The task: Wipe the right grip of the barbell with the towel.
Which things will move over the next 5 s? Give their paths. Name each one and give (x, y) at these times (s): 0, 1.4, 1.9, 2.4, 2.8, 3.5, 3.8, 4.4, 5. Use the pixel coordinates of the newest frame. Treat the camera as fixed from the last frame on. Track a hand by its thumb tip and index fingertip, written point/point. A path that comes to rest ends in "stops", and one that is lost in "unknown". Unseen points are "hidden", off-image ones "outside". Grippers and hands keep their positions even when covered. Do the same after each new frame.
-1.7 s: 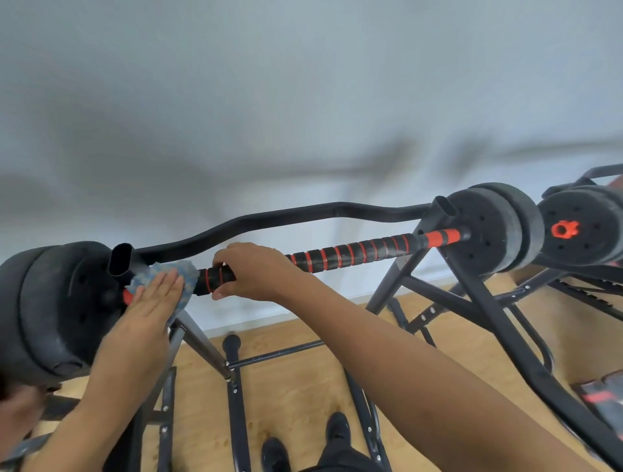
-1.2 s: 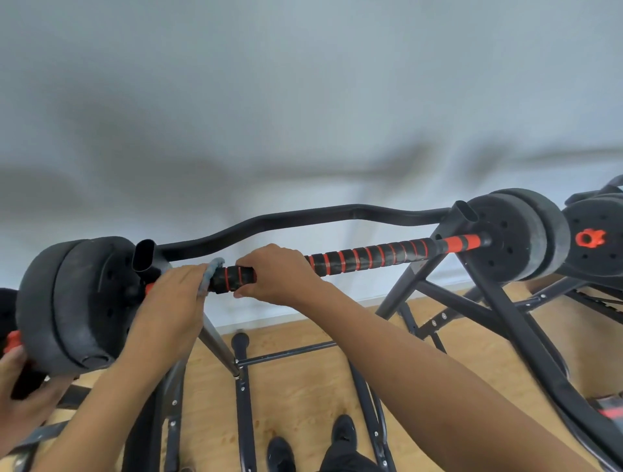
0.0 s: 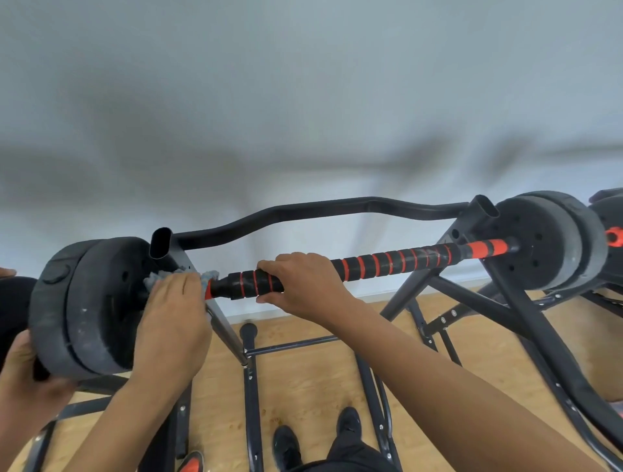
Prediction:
blue patterned towel: (179, 278) (227, 294) (205, 302) (222, 347) (244, 330) (269, 266) (254, 277) (257, 273) (251, 299)
barbell with black and red grip: (346, 270) (349, 285) (350, 297) (348, 293) (343, 296) (341, 295) (331, 291) (332, 283) (329, 276)
left hand: (201, 316)/(204, 280) (220, 321)/(235, 287) (215, 336)/(228, 296) (213, 358)/(235, 333) (236, 312)/(235, 307) (240, 338)/(226, 324) (237, 302)/(220, 315) (247, 301)/(221, 300) (253, 298)/(221, 297)
right hand: (254, 291)/(262, 267) (267, 306)/(276, 284) (276, 324)/(278, 293) (271, 325)/(282, 294) (255, 295)/(249, 287) (275, 270)/(273, 251) (246, 282)/(255, 292) (270, 276)/(260, 280) (271, 304)/(237, 280)

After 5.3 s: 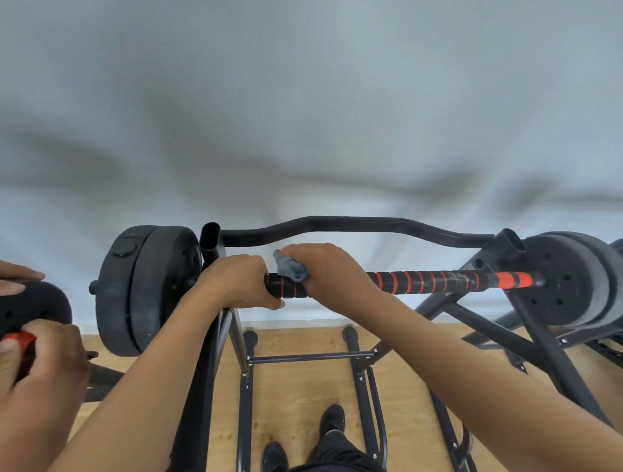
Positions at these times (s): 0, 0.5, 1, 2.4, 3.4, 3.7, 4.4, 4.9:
blue patterned towel: (290, 267) (290, 308) (282, 287) (276, 271) (288, 289) (293, 256) (277, 275) (283, 264)
barbell with black and red grip: (360, 283) (358, 282) (359, 282) (355, 275) (355, 271) stops
left hand: (282, 302)/(256, 295) (282, 303)/(261, 297) (289, 295)/(267, 287) (285, 283)/(263, 261) (276, 273)/(275, 264) (270, 278)/(268, 273) (271, 273)/(274, 274) (271, 276)/(270, 277)
right hand: (301, 274)/(284, 260) (303, 321)/(282, 292) (287, 293)/(278, 265) (276, 274)/(276, 260) (287, 294)/(283, 276) (291, 262)/(293, 261) (280, 278)/(268, 258) (293, 262)/(278, 267)

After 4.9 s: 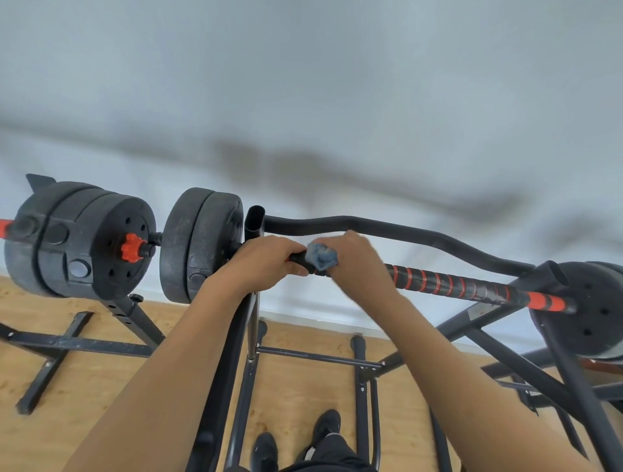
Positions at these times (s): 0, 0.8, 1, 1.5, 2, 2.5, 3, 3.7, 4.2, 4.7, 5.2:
blue patterned towel: (321, 256) (326, 277) (330, 314) (325, 287) (355, 292) (363, 248) (351, 238) (330, 320) (321, 265) (350, 297) (328, 294)
barbell with black and red grip: (391, 275) (391, 275) (391, 275) (394, 277) (394, 280) (398, 281) (401, 282) (388, 281) (386, 283) (390, 286) (391, 291)
left hand: (306, 266)/(304, 267) (305, 263)/(310, 262) (307, 264)/(304, 267) (310, 265)/(309, 267) (309, 264)/(310, 250) (302, 243)/(299, 252) (308, 267)/(315, 259) (305, 272)/(314, 263) (304, 280)/(312, 262) (315, 274)/(310, 263) (311, 279)/(308, 269)
right hand: (330, 256)/(316, 258) (329, 277)/(315, 256) (341, 317)/(322, 314) (337, 301)/(321, 271) (357, 293)/(340, 277) (357, 250)/(350, 240) (356, 245)/(345, 245) (340, 343)/(316, 289) (321, 269)/(318, 266) (352, 309)/(338, 271) (327, 301)/(321, 260)

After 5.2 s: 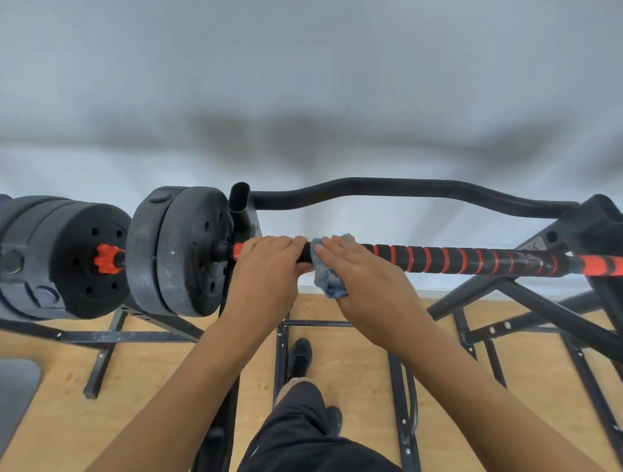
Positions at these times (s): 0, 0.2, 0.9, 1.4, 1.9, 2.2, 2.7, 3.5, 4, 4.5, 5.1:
blue patterned towel: (328, 272) (350, 267) (349, 297) (329, 243) (349, 281) (322, 267) (384, 237) (347, 242) (346, 280) (346, 281) (340, 268)
barbell with black and red grip: (401, 258) (403, 262) (407, 276) (402, 275) (401, 276) (402, 277) (394, 278) (396, 278) (407, 273) (405, 266) (405, 253)
left hand: (310, 256)/(305, 245) (307, 272)/(304, 256) (302, 290)/(296, 266) (315, 280)/(304, 256) (311, 284)/(298, 260) (310, 284)/(296, 265) (309, 286)/(297, 264) (319, 286)/(303, 265) (329, 277)/(310, 259) (324, 275)/(310, 264) (321, 261)/(308, 255)
right hand: (328, 280)/(316, 235) (346, 272)/(328, 256) (351, 303)/(331, 280) (331, 248)/(331, 254) (358, 290)/(336, 259) (324, 267)/(317, 270) (375, 238)/(366, 219) (342, 243)/(349, 249) (352, 302)/(336, 264) (358, 311)/(342, 269) (346, 276)/(334, 240)

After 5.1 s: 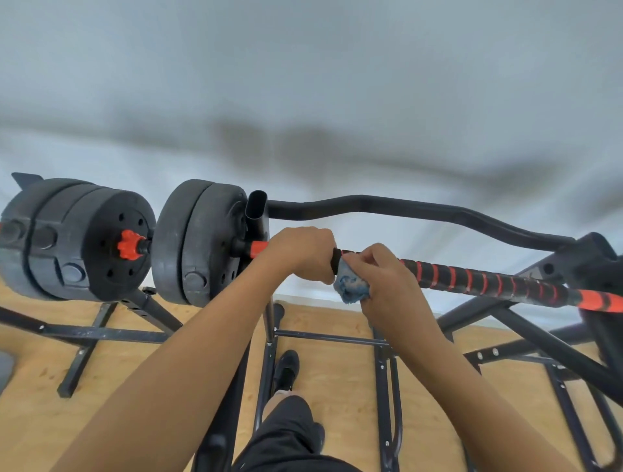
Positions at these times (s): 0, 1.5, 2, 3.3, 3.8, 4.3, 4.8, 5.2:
blue patterned towel: (350, 281) (369, 264) (347, 268) (364, 252) (362, 254) (359, 265) (358, 264) (373, 295)
barbell with black and red grip: (413, 272) (411, 263) (406, 262) (412, 263) stops
left hand: (329, 273)/(318, 266) (334, 265)/(324, 253) (336, 263)/(314, 254) (346, 258)/(332, 252) (348, 264)/(336, 244) (343, 273)/(331, 271) (346, 272)/(332, 265) (342, 277)/(335, 267)
right hand: (356, 290)/(346, 253) (365, 270)/(358, 250) (348, 273)/(342, 248) (362, 252)/(361, 250) (358, 255)/(354, 242) (358, 267)/(358, 249) (361, 264)/(357, 244) (368, 298)/(366, 295)

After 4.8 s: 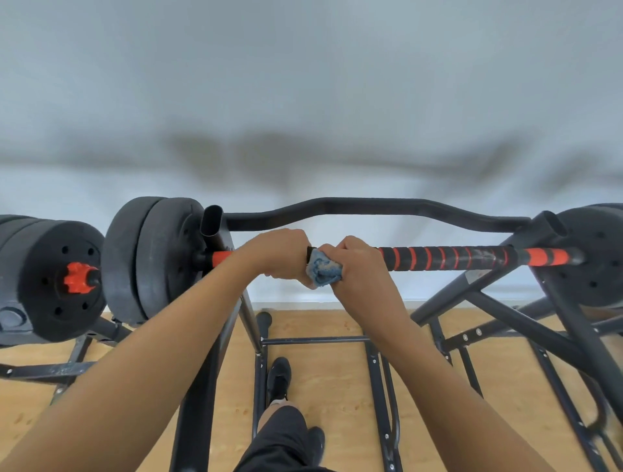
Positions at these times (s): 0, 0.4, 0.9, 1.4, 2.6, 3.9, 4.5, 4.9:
blue patterned towel: (323, 269) (341, 299) (369, 295) (386, 304) (400, 322) (357, 310) (348, 235) (332, 257)
barbell with black and red grip: (378, 259) (378, 257) (390, 257) (390, 257) (390, 257) (390, 257) (376, 259) (381, 261)
left hand: (315, 277)/(300, 271) (311, 283)/(302, 274) (348, 272)/(341, 257) (369, 292)/(359, 273) (389, 329)/(384, 303) (334, 285)/(329, 280) (309, 271)/(307, 240) (302, 265)/(294, 258)
right hand: (325, 268)/(321, 248) (336, 302)/(333, 299) (374, 271)/(365, 274) (409, 281)/(394, 274) (414, 308)/(400, 298) (337, 286)/(340, 286) (333, 234)/(334, 233) (320, 259)/(325, 256)

